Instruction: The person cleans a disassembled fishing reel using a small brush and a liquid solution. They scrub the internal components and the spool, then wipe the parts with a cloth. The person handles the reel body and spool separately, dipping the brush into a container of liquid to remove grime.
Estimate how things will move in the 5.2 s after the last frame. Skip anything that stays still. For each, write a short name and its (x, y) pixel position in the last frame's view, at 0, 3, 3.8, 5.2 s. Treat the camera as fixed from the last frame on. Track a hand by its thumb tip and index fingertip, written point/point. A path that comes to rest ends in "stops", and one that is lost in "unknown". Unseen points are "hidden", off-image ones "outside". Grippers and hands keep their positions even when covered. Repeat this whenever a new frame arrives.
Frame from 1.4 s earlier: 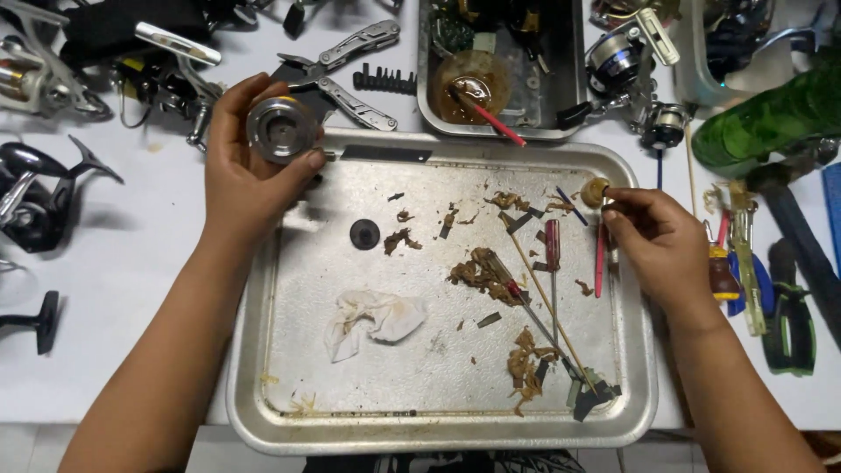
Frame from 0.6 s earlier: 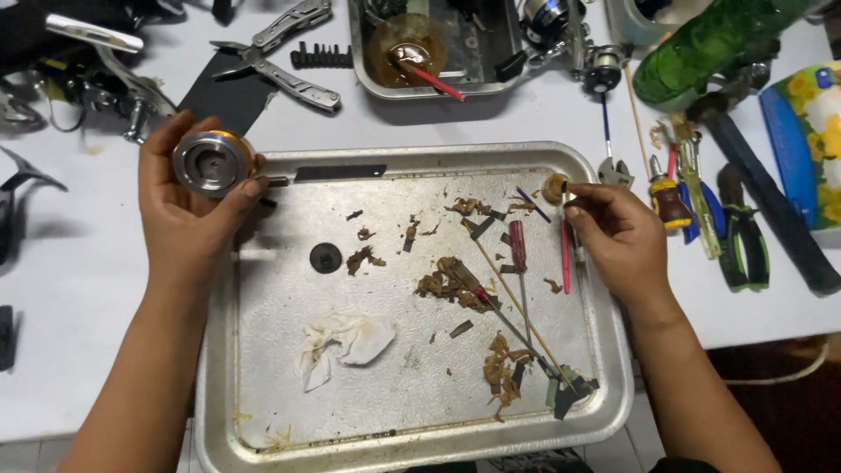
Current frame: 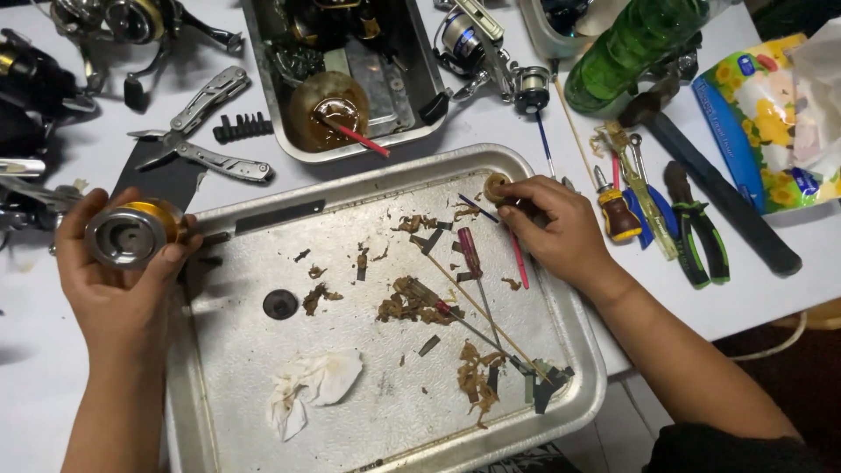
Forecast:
silver and gold reel spool: (131, 234) hidden (319, 254) (305, 260)
small metal drag washer: hidden hidden (442, 216) (307, 268)
right hand: (501, 209)/(497, 194) (523, 258)/(513, 253) (453, 220)/(448, 199) (327, 261)/(311, 257)

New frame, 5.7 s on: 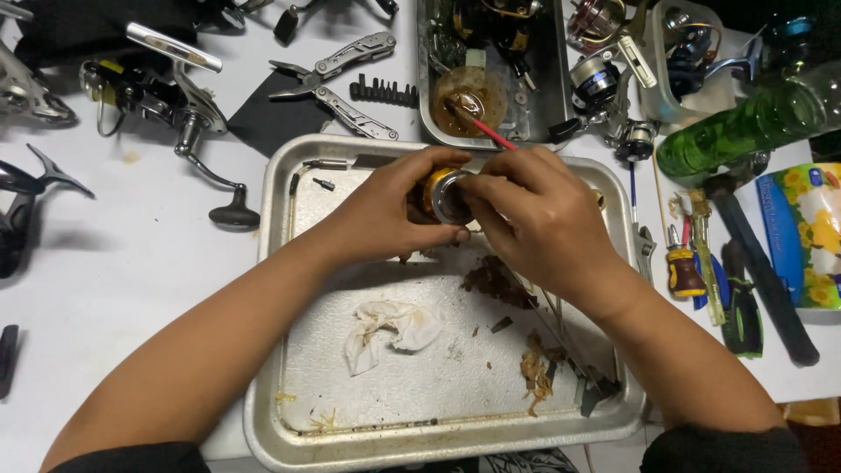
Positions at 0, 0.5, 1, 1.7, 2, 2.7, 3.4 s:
silver and gold reel spool: (447, 196) (447, 190) (432, 157) (440, 194) (438, 197) (554, 199) (593, 218)
small metal drag washer: (455, 198) (455, 191) (439, 159) hidden hidden hidden hidden
left hand: (458, 235)/(468, 155) (466, 232)/(468, 154) (458, 199)/(444, 130) (464, 234)/(465, 149) (463, 236)/(465, 151) (454, 178)/(470, 161) (430, 86)/(423, 76)
right hand: (479, 191)/(469, 193) (508, 180)/(501, 172) (554, 209)/(548, 148) (458, 230)/(461, 190) (458, 226)/(461, 193) (570, 213)/(581, 198) (613, 239)/(631, 221)

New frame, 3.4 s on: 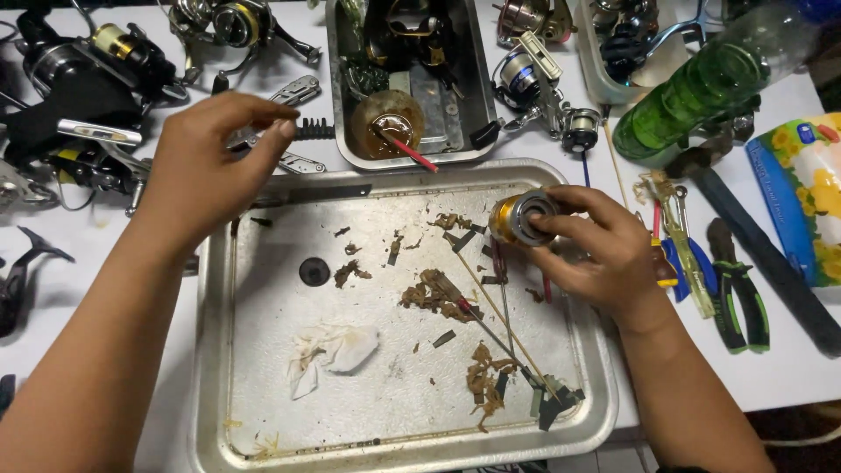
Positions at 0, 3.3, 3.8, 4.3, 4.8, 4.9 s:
silver and gold reel spool: (524, 218) (242, 328) stops
black reel body with shaft: hidden hidden (391, 40) (412, 41) (411, 15) (399, 9)
black reel rotor with gold bail: (418, 37) (418, 37) (433, 35) outside outside outside
left hand: (293, 125)/(295, 116) (308, 94)/(282, 73) (372, 45)/(373, 16) (425, 66)/(398, 11) (428, 46)/(409, 6) (419, 42)/outside
right hand: (526, 240)/(538, 219) (490, 32)/(503, 37) (445, 32)/(449, 16) outside outside outside

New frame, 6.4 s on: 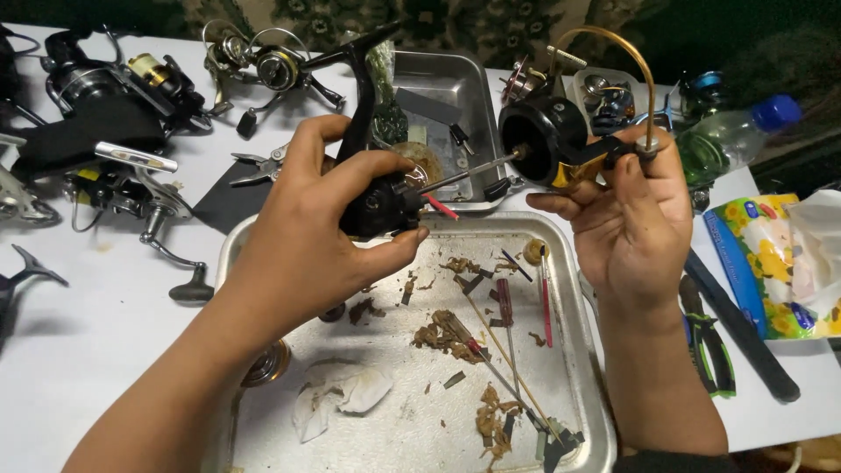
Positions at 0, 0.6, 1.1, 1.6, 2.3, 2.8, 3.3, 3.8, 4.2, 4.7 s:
black reel body with shaft: (381, 205) (377, 204) (401, 197) (394, 202) (292, 148) (319, 184) (338, 192) (325, 200) (320, 208) (323, 211)
black reel rotor with gold bail: (549, 142) (547, 149) (531, 168) (514, 181) (554, 100) (444, 101) stops
left hand: (415, 238)/(404, 166) (411, 236)/(403, 168) (442, 236)/(431, 165) (433, 238)/(420, 175) (322, 173)/(310, 121) (306, 179)/(339, 169) (348, 209)/(357, 168) (334, 222)/(342, 181) (334, 232)/(342, 188) (337, 237)/(343, 195)
right hand: (628, 160)/(619, 144) (604, 195)/(624, 165) (581, 222)/(604, 190) (559, 235)/(577, 200) (583, 111)/(597, 95) (447, 103)/(444, 89) unknown

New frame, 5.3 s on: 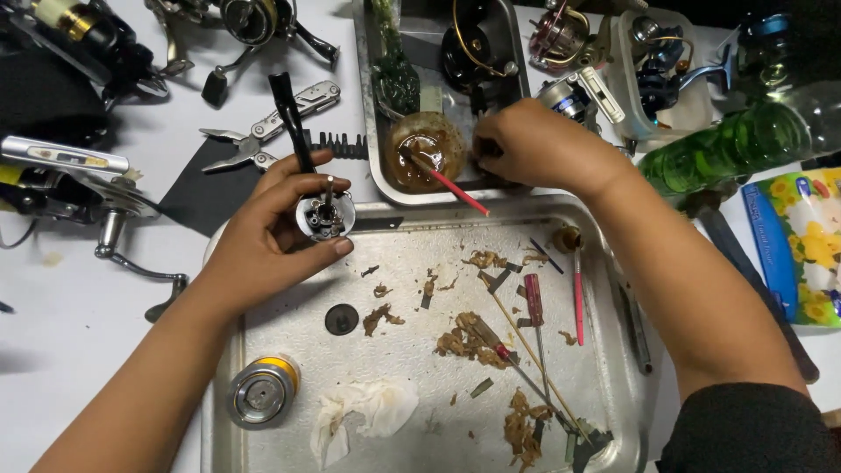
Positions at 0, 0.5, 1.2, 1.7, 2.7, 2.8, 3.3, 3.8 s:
black reel body with shaft: (323, 215) (326, 218) (335, 228) (334, 238) (335, 237) (336, 236) (344, 231) (337, 224)
small metal shaft ring: hidden (482, 119) (423, 231) (323, 257) hidden hidden hidden hidden
left hand: (344, 244)/(344, 190) (350, 249)/(348, 193) (362, 266)/(357, 195) (361, 269)/(363, 194) (361, 277)/(367, 198) (360, 277)/(367, 198) (366, 267)/(365, 187) (356, 260)/(349, 186)
right hand: (490, 161)/(493, 164) (511, 136)/(492, 124) (428, 239)/(420, 219) (358, 277)/(330, 264) (354, 247)/(342, 260) (355, 245)/(343, 262) (520, 177)/(511, 152) (498, 157)/(474, 171)

